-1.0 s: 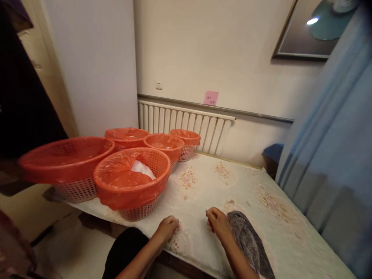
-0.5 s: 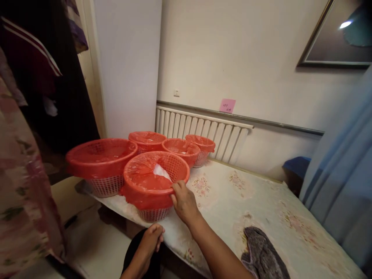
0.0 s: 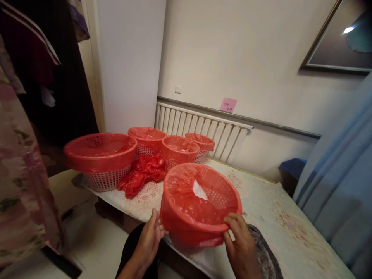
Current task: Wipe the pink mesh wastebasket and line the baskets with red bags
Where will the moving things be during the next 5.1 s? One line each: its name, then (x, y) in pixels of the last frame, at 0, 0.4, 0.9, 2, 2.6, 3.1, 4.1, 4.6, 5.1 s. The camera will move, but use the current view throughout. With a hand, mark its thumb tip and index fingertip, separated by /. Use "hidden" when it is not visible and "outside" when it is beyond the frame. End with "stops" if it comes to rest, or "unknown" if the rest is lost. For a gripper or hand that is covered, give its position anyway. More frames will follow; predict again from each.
pink mesh wastebasket: (199, 212) (208, 217) stops
red plastic bag with white trash: (200, 203) (210, 209) (213, 208) (215, 207) (213, 206) (213, 204) (210, 197) (212, 195) (214, 186)
left hand: (160, 208)/(165, 217) (183, 218)/(186, 210) (195, 203)/(198, 194) (209, 216)/(211, 219) (190, 202)/(188, 199) (187, 198)/(182, 195) (182, 184)/(183, 181) (178, 162)/(173, 158) (172, 154)/(168, 149)
right hand: (226, 227)/(221, 220) (237, 245)/(235, 227) (231, 250)/(245, 236) (241, 245)/(235, 241) (250, 239)/(242, 231) (268, 225)/(260, 212) (248, 178)/(245, 173) (247, 169)/(247, 166) unknown

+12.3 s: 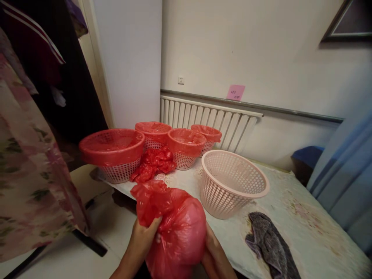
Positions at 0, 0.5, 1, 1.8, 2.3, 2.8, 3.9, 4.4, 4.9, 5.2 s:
red plastic bag with white trash: (173, 229) (171, 210) (162, 182) (164, 178) stops
gray cleaning cloth: (270, 246) (270, 246) (270, 246) (270, 246) (270, 246) (270, 246) (279, 246) (282, 231) (255, 201) (257, 197)
left hand: (162, 214)/(158, 223) (172, 199)/(178, 199) (170, 191)/(173, 182) (171, 189)/(169, 180) (178, 180)/(175, 168) (176, 179)/(176, 174) (234, 191)/(233, 193) stops

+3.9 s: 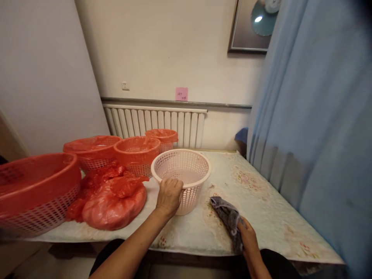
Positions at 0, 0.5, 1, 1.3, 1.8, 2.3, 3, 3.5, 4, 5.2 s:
pink mesh wastebasket: (181, 181) (182, 181) (181, 178) (181, 180) (181, 182) (193, 182) (193, 186) (192, 185) (191, 188) (202, 189)
gray cleaning cloth: (229, 219) (213, 209) (196, 192) (200, 187) (202, 187) (199, 208) (226, 195) (225, 188) (223, 190) (235, 182)
left hand: (182, 188)/(181, 190) (181, 189)/(182, 192) (182, 186)/(183, 189) (182, 187)/(183, 190) (173, 190)/(175, 192) (179, 196)/(183, 201) (180, 190)/(184, 194) (179, 193)/(184, 195) (170, 191)/(177, 190) (195, 201)/(195, 203)
right hand: (236, 219)/(234, 216) (215, 198)/(218, 195) (190, 185)/(188, 185) (203, 176)/(201, 175) (204, 174)/(203, 176) (190, 197)/(190, 196) (223, 172)/(220, 172) (221, 164)/(220, 166) (223, 167)/(223, 173) (222, 158)/(221, 160)

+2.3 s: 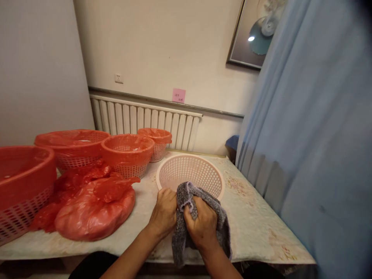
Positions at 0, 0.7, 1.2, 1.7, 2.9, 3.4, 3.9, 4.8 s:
pink mesh wastebasket: (190, 187) (189, 191) (189, 190) (188, 193) (199, 194) (197, 192) (200, 196) (197, 194)
gray cleaning cloth: (199, 216) (223, 201) (220, 194) (219, 196) (230, 188) hidden hidden (251, 191)
left hand: (177, 203)/(181, 208) (177, 195)/(182, 200) (176, 199)/(182, 201) (167, 196)/(175, 195) (194, 207)/(194, 210) (193, 210)/(193, 211) (195, 215)/(194, 216) (191, 211)/(193, 215)
right hand: (190, 204)/(189, 203) (221, 178)/(217, 178) (217, 170)/(216, 171) (220, 173)/(219, 179) (218, 163)/(217, 165) unknown

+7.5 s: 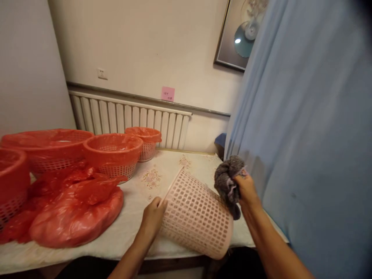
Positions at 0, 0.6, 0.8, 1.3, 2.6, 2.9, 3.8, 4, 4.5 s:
pink mesh wastebasket: (196, 215) (200, 212) (196, 212) (193, 199) (192, 186) (190, 191) (188, 192) (191, 191) (187, 194)
gray cleaning cloth: (229, 181) (203, 201) (208, 199) (216, 186) (200, 193) (209, 188) (205, 187) (197, 189) (210, 186)
left hand: (166, 198)/(163, 209) (177, 219)/(179, 219) (177, 218)/(179, 219) (183, 211)/(184, 212) (183, 201)/(182, 203) (185, 204)/(182, 208) (183, 207)/(181, 213) (185, 210)/(184, 213) (186, 214)/(184, 219)
right hand: (224, 174)/(224, 169) (181, 212)/(180, 197) (192, 205)/(192, 192) (216, 193)/(215, 187) (188, 199)/(186, 193) (212, 182)/(209, 181) (199, 193)/(201, 181) (192, 202)/(191, 188) (210, 186)/(209, 176)

